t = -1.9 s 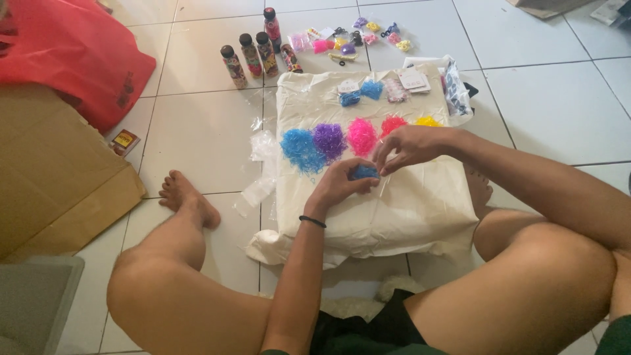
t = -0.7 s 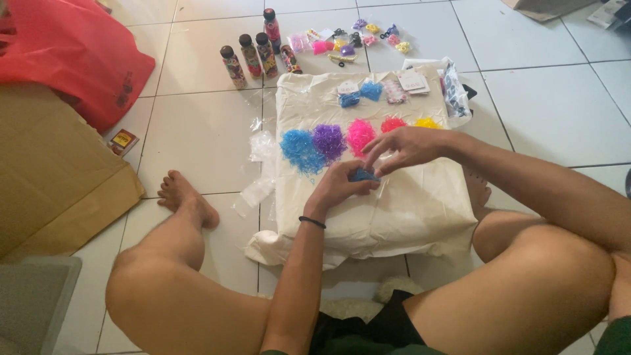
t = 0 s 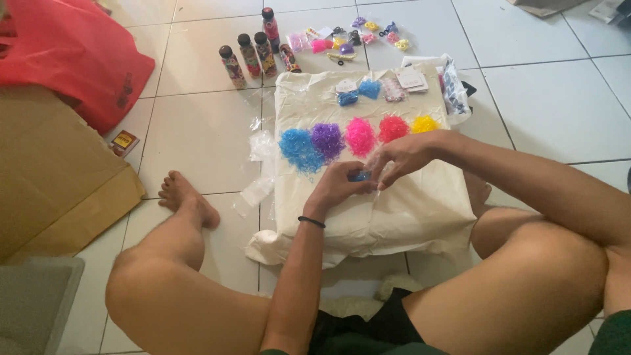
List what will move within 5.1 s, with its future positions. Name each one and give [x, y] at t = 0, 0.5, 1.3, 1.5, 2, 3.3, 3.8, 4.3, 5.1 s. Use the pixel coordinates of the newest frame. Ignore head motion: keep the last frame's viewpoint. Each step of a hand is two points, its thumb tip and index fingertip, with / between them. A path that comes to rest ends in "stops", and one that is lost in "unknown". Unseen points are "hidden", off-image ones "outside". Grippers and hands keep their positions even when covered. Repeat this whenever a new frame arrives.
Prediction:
small packet of blue rubber bands: [360, 176] [362, 171] [360, 176] [361, 175] [363, 175] [363, 176] [363, 175] [360, 175] [270, 168]
left hand: [372, 188]/[367, 177] [370, 183]/[369, 166] [372, 187]/[371, 171] [372, 186]/[371, 172] [371, 183]/[370, 171] [371, 180]/[372, 170] [370, 180]/[371, 171] [368, 182]/[369, 171] [277, 157]/[275, 156]
right hand: [379, 185]/[372, 189] [375, 173]/[370, 170] [389, 174]/[364, 175] [382, 178]/[361, 179] [378, 168]/[373, 162] [374, 178]/[368, 178] [377, 162]/[375, 163] [356, 127]/[352, 120] [302, 168]/[303, 160]

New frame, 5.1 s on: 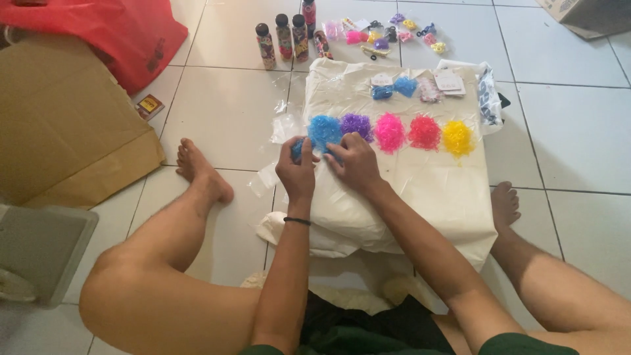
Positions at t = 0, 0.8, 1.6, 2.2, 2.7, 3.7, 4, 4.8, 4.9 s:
small packet of blue rubber bands: [299, 150] [305, 152] [312, 151] [330, 154] [333, 154] [313, 149] [330, 155] [333, 154] [320, 148]
left hand: [307, 140]/[304, 139] [315, 141]/[311, 140] [324, 144]/[320, 142] [344, 156]/[338, 147] [346, 157]/[339, 148] [326, 145]/[320, 139] [346, 159]/[339, 148] [344, 164]/[334, 149] [335, 152]/[324, 140]
right hand: [327, 155]/[330, 148] [334, 148]/[335, 145] [342, 148]/[340, 142] [357, 130]/[358, 124] [358, 133]/[352, 129] [343, 149]/[344, 144] [367, 134]/[366, 131] stops

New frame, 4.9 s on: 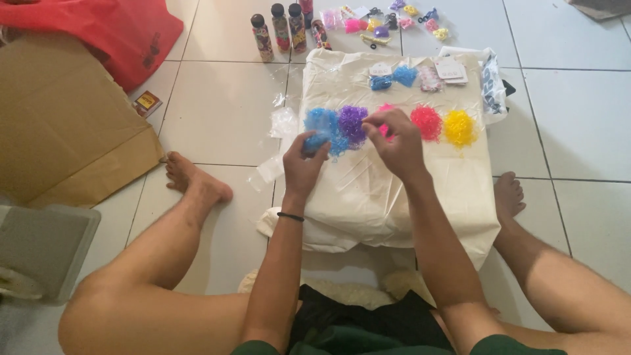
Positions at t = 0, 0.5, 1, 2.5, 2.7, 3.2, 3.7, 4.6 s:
right hand: [363, 127]/[364, 122] [344, 149]/[343, 143] [357, 131]/[355, 128] [348, 143]/[348, 137] [336, 150]/[337, 141] [338, 146]/[340, 144] [353, 132]/[354, 129] [352, 135]/[351, 129]

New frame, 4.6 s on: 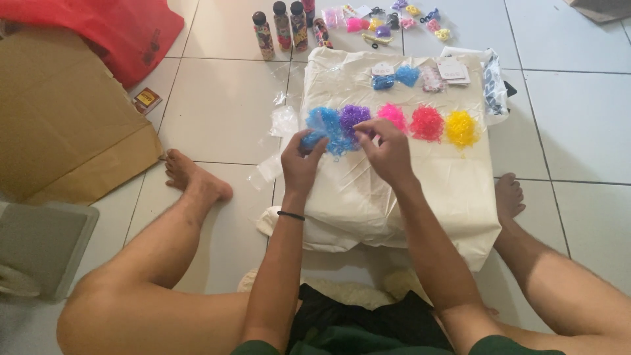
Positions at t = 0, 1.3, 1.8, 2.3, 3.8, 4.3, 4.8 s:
small packet of blue rubber bands: [312, 141] [333, 146] [340, 150] [360, 168] [358, 175] stops
left hand: [328, 142]/[317, 132] [345, 152]/[334, 139] [351, 160]/[343, 146] [375, 181]/[370, 162] [382, 190]/[379, 182] [375, 187]/[381, 173] [378, 189]/[380, 180]
right hand: [356, 134]/[355, 128] [363, 124]/[366, 120] [359, 130]/[359, 134] [368, 163]/[371, 171] [371, 176]/[367, 176] [370, 158]/[373, 169] [367, 176]/[368, 180]

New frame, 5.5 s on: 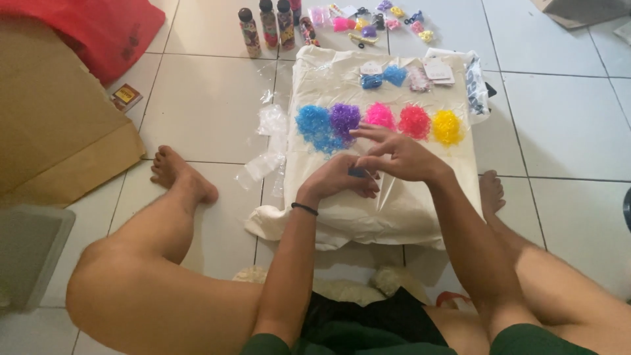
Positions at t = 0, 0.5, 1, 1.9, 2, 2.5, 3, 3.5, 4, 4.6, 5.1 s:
small packet of blue rubber bands: [359, 172] hidden hidden [358, 153] [352, 146] [357, 144] [359, 146] [362, 145] [366, 142] [366, 147] [366, 151]
left hand: [376, 188]/[374, 183] [377, 186]/[374, 188] [378, 195]/[375, 187] [366, 156]/[367, 146] [359, 150]/[358, 140] [351, 143]/[348, 135] [359, 154]/[353, 144] [356, 151]/[351, 144] [355, 150]/[339, 114] [345, 144]/[342, 139] [357, 158]/[354, 147]
right hand: [360, 165]/[358, 168] [349, 179]/[363, 190] [356, 174]/[367, 180] [372, 141]/[376, 133] [366, 146]/[369, 121] [362, 155]/[364, 142] [364, 155]/[364, 149] [364, 151]/[365, 147] [367, 153]/[369, 143] [368, 156]/[368, 145] [370, 159]/[368, 149]

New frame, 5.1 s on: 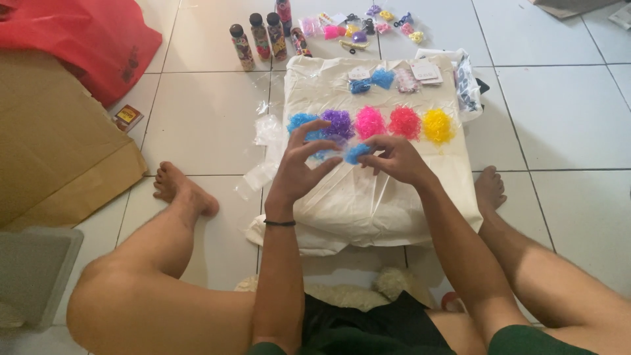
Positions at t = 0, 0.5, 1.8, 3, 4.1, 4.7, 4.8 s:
left hand: [344, 161]/[341, 150] [347, 168]/[352, 164] [355, 177]/[359, 161] [347, 179]/[347, 175] [314, 136]/[312, 133] [326, 147]/[322, 143] [320, 145]/[317, 141]
right hand: [360, 161]/[359, 151] [357, 169]/[352, 158] [355, 171]/[350, 162] [361, 172]/[354, 160] [355, 166]/[354, 157] [358, 161]/[358, 151] [359, 160]/[359, 151]

